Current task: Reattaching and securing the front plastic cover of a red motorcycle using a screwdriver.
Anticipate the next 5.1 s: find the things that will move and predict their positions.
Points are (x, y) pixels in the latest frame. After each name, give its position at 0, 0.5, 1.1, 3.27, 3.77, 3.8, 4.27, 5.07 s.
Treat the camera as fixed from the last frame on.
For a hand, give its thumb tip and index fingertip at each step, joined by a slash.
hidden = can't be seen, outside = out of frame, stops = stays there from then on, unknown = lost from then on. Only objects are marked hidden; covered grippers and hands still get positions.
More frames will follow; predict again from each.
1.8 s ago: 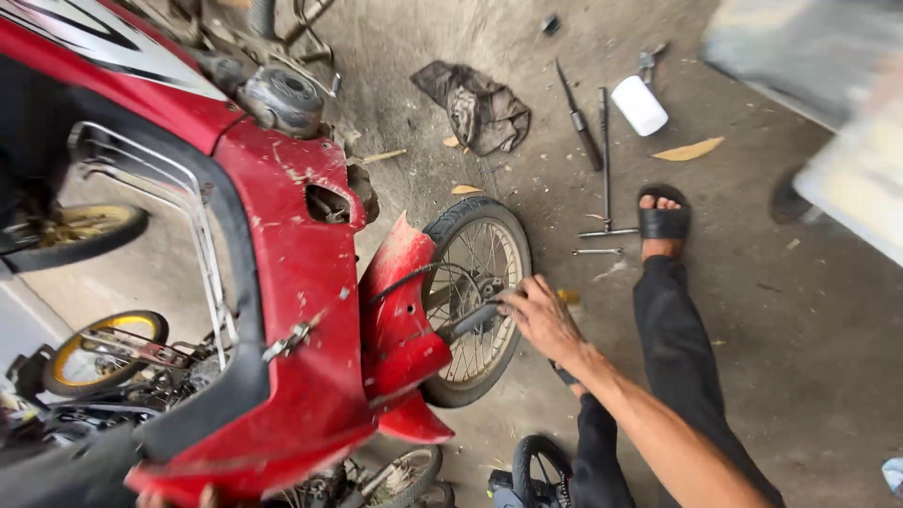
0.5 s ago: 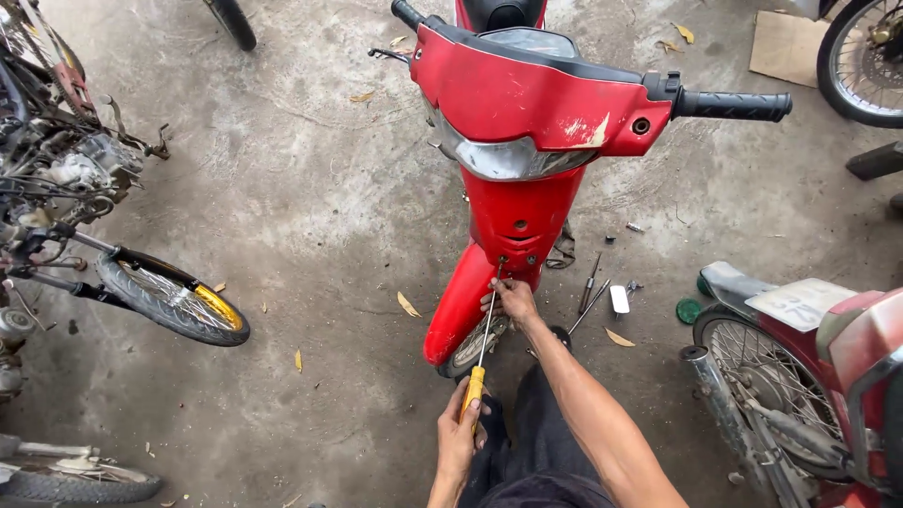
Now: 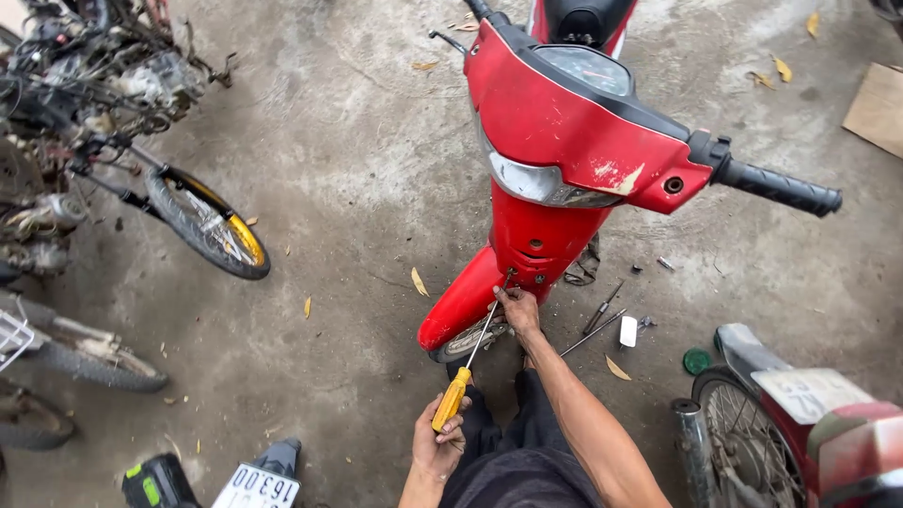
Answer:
right hand: (493, 288)/(496, 295) (494, 287)/(498, 296) (471, 360)/(464, 354) unknown

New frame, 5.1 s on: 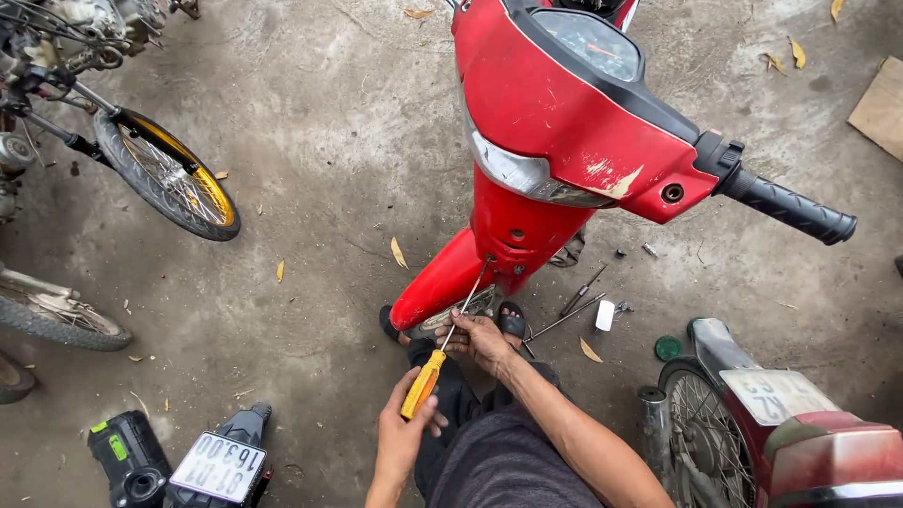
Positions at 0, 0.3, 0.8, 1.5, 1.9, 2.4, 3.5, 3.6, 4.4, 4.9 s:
yellow-handled screwdriver: (435, 361) (438, 360) (460, 385) (466, 386) (470, 386) (466, 384) (474, 386) (474, 393) (480, 380) (476, 376)
left hand: (429, 397)/(424, 370) (429, 403)/(430, 368) (454, 415)/(448, 392) (442, 410)/(463, 406) (472, 414)/(456, 382) (445, 414)/(448, 405) (475, 423)/(461, 405) (471, 420)/(460, 406) (465, 423)/(457, 402) (458, 418)/(449, 400)
right hand: (451, 313)/(440, 326) (469, 295)/(461, 298) (495, 304)/(493, 305) (494, 300)/(501, 304) (465, 375)/(462, 376) (464, 388)/(459, 373) (477, 374)/(471, 371) (478, 376)/(471, 370) (487, 352)/(486, 353) (482, 358)/(475, 351)

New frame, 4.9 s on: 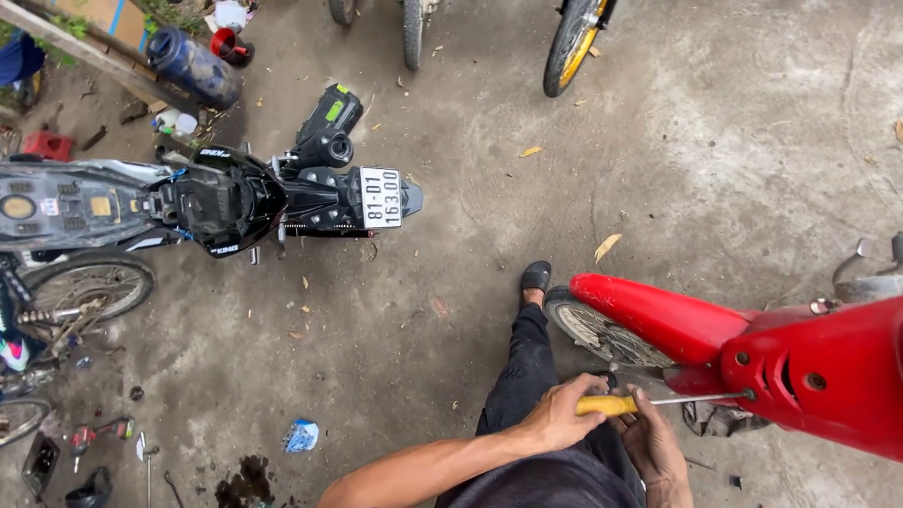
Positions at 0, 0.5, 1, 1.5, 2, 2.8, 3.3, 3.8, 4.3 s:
yellow-handled screwdriver: (629, 404) (620, 407) (624, 407) (631, 391) (638, 403) (485, 229) (495, 210) (515, 178) (560, 228)
small screw: hidden hidden hidden hidden hidden hidden (523, 187) (553, 192) (720, 212)
left hand: (605, 409)/(606, 390) (591, 401)/(595, 398) (609, 410)/(608, 390) (611, 386)/(614, 394) (630, 403)/(632, 399) (487, 237)/(488, 237) (498, 213)/(500, 215) (511, 179)/(516, 184) (542, 226)/(556, 228)
right hand: (634, 398)/(631, 386) (625, 404)/(622, 378) (630, 403)/(636, 388) (633, 406)/(636, 386) (820, 391)/(890, 460) (766, 346)/(794, 370) (519, 183)/(527, 187) (564, 189)/(562, 188) (719, 218)/(723, 212)

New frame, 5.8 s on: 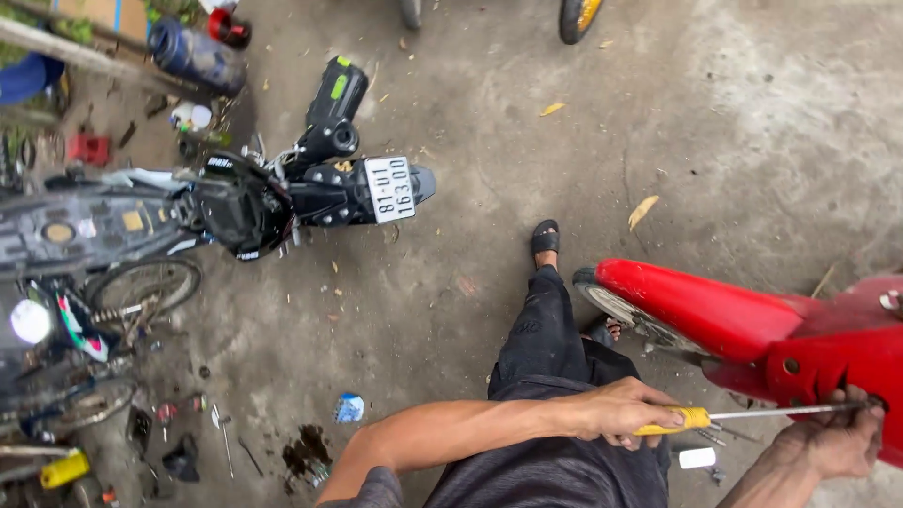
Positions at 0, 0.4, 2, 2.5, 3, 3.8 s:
yellow-handled screwdriver: (701, 418) (747, 410) hidden hidden (708, 446) (678, 429)
small screw: (861, 405) hidden hidden hidden hidden (898, 412)
left hand: (682, 419)/(689, 411) (695, 424)/(709, 408) unknown
right hand: (870, 404)/(876, 402) outside unknown

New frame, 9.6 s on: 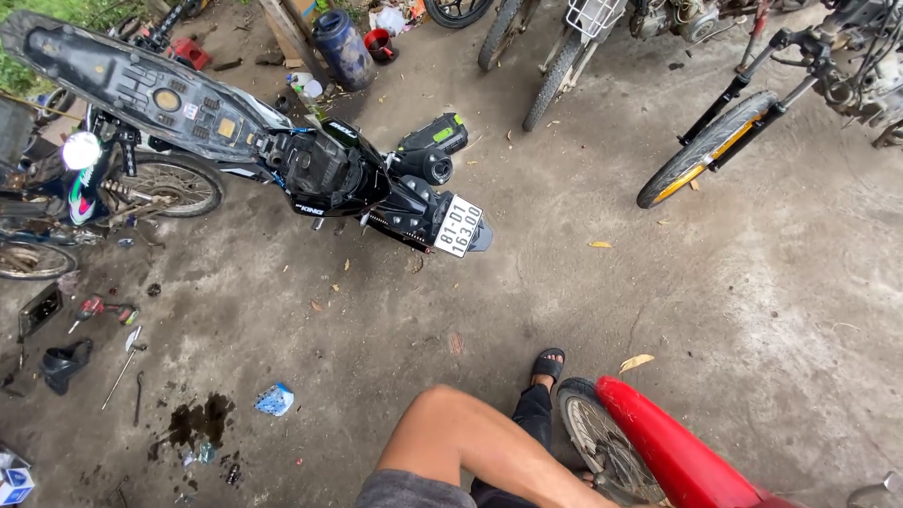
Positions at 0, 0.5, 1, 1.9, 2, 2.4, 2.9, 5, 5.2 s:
yellow-handled screwdriver: hidden hidden outside (602, 442) (554, 402) (512, 357) (591, 344) hidden hidden
red motorcycle: (684, 459) (684, 459) (684, 459) (684, 459) (684, 459) outside outside outside outside

